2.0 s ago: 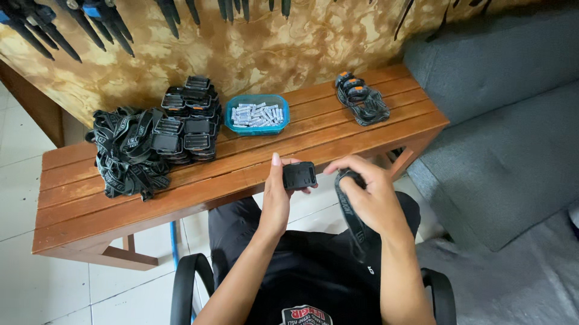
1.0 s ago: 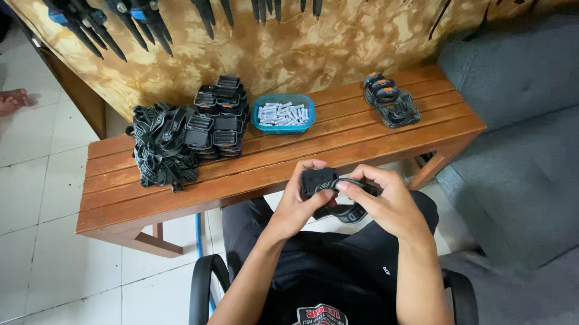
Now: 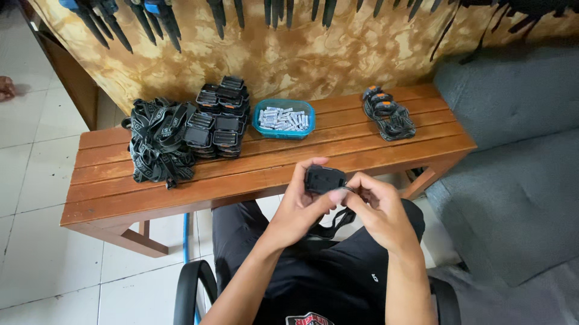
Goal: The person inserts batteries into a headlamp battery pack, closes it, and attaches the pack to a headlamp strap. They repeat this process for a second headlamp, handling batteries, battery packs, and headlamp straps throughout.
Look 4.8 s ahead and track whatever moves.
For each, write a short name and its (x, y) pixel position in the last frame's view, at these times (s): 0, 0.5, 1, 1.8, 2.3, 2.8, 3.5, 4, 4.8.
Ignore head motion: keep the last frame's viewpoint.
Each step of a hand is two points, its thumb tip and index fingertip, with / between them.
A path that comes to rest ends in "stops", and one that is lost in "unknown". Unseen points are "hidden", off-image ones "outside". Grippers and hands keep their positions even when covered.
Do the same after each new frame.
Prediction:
black headlamp with orange button: (324, 180) (325, 180) (324, 181) (324, 188) (332, 191) (350, 202) (354, 205) (360, 207) (352, 214)
black and grey headlamp strap: (335, 218) (336, 230) (343, 237) (337, 237) (342, 228) (324, 240) (328, 235) (328, 243) (325, 230)
left hand: (337, 195)/(327, 160) (343, 199)/(329, 152) (334, 192)/(328, 161) (311, 170)/(327, 179) (325, 184)/(328, 167) (328, 199)/(330, 190) (328, 198)/(329, 206) (336, 205)/(332, 212) (324, 185)/(321, 190)
right hand: (340, 191)/(341, 201) (348, 189)/(347, 203) (349, 197)/(347, 212) (342, 204)/(348, 202) (342, 204)/(341, 170) (343, 209)/(337, 186) (348, 217)/(341, 192) (342, 217)/(340, 188) (340, 212)/(332, 201)

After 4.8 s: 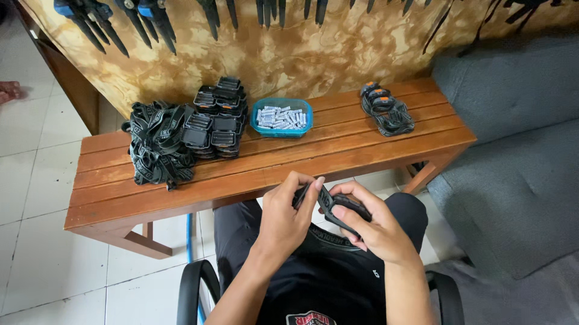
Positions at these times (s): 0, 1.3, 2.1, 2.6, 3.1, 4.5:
black headlamp with orange button: (349, 210) (376, 188) (393, 186) (382, 185) (356, 197) (377, 188)
black and grey headlamp strap: (323, 227) (328, 195) (351, 203) (337, 201) (329, 222) (333, 213)
left hand: (320, 183)/(318, 188) (306, 193)/(303, 174) (357, 228)/(347, 226) (318, 192)/(324, 177) (338, 211)/(336, 206) (327, 225)/(325, 219)
right hand: (337, 209)/(329, 199) (364, 189)/(366, 167) (380, 165)/(384, 162) (363, 193)/(377, 169) (346, 208)/(350, 181) (367, 183)/(381, 175)

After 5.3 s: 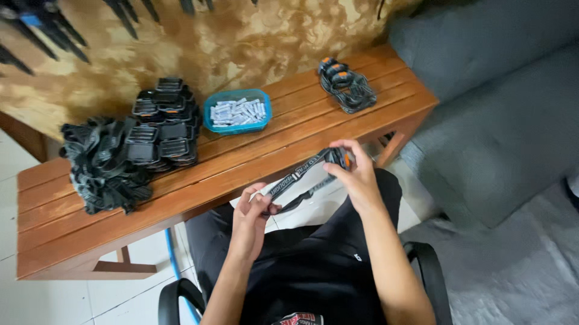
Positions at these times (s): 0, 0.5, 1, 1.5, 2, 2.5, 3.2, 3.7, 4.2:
black headlamp with orange button: (340, 159) (377, 87) (374, 69) (357, 76) (354, 66) (352, 66) (346, 66) (347, 73) (347, 73)
black and grey headlamp strap: (299, 182) (359, 84) (389, 92) (366, 84) (359, 70) (349, 69) (340, 70) (356, 85) (360, 75)
left hand: (268, 197)/(263, 185) (325, 152)/(320, 142) (354, 105)/(350, 91) (337, 63)/(327, 53) (336, 62)/(328, 49) (325, 59)/(322, 52) (325, 62)/(323, 56) (334, 98)/(327, 84) (326, 124)/(323, 113)
right hand: (324, 164)/(335, 143) (372, 100)/(383, 80) (375, 85)/(375, 64) (361, 90)/(357, 75) (362, 87)/(372, 74) (346, 75)/(363, 56) (331, 74)/(356, 49) (347, 111)/(362, 92) (349, 102)/(360, 81)

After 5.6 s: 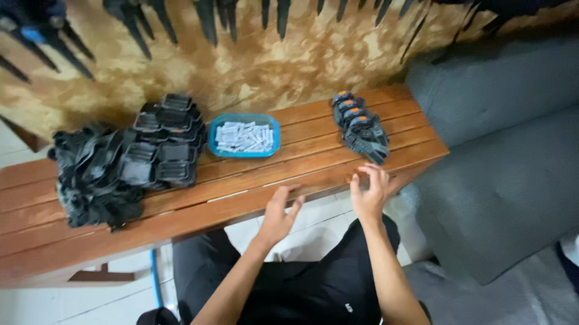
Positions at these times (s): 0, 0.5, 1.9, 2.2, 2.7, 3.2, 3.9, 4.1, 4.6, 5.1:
black headlamp battery pack with open lid: (138, 162) (138, 162) (286, 173) (281, 170) (279, 174) (281, 172) (276, 172) (276, 172) (279, 168) (280, 165)
left hand: (303, 200)/(301, 185) (163, 181)/(164, 179) (271, 178)/(271, 169) (268, 172)/(268, 163) (262, 165)/(266, 158) (273, 174)/(271, 166) (270, 176)/(269, 167) (271, 177)/(270, 168) (272, 175)/(271, 169) (256, 169)/(263, 162)
right hand: (356, 174)/(359, 171) (296, 180)/(302, 167) (292, 170)/(292, 167) (285, 169)/(288, 166) (286, 175)/(286, 166) (295, 177)/(291, 170) (283, 179)/(286, 168) (285, 172)/(286, 171) (284, 175)/(289, 170) (285, 173)/(292, 165)

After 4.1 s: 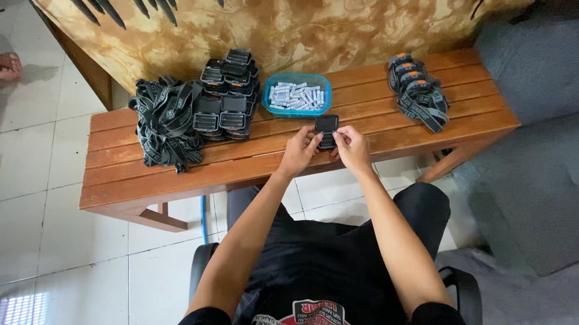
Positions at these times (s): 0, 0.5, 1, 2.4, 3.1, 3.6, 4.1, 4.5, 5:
black headlamp battery pack with open lid: (326, 131) (330, 127) (332, 124) (344, 130) (344, 129) (333, 127) (326, 125) (328, 133) (328, 133)
small white battery: hidden hidden hidden (330, 129) (365, 127) (364, 130) (350, 134) (333, 131) (332, 132)
left hand: (320, 136)/(320, 128) (321, 135)/(320, 130) (308, 126)/(314, 120) (329, 138)/(326, 133) (357, 143)/(329, 123) (332, 145)/(323, 121) (322, 138)/(314, 114) (322, 142)/(322, 119) (324, 142)/(323, 123)
right hand: (335, 132)/(335, 132) (333, 135)/(338, 131) (335, 133)/(341, 127) (350, 132)/(354, 130) (365, 124)/(366, 125) (365, 126)/(365, 128) (352, 131)/(356, 124) (334, 130)/(338, 124) (333, 132)/(335, 127)

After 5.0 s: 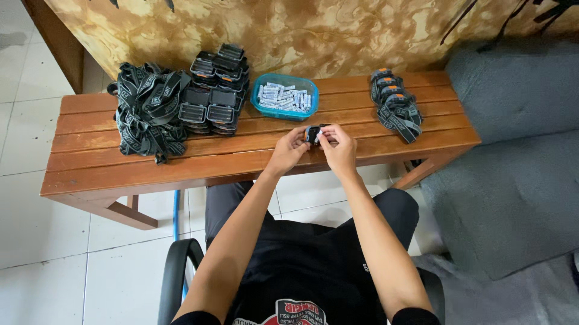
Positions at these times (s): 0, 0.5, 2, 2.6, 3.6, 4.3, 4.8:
black headlamp battery pack with open lid: (316, 135) (316, 133) (305, 140) (304, 141) (321, 139) (322, 133) (323, 141)
small white battery: (319, 135) (316, 134) (307, 135) (306, 136) (321, 138) (322, 130) (320, 138)
right hand: (320, 135)/(322, 130) (317, 134)/(315, 129) (314, 134)/(317, 134) (311, 136)/(313, 128) (322, 144)/(325, 128) (324, 135)/(335, 127) (331, 139)/(339, 127)

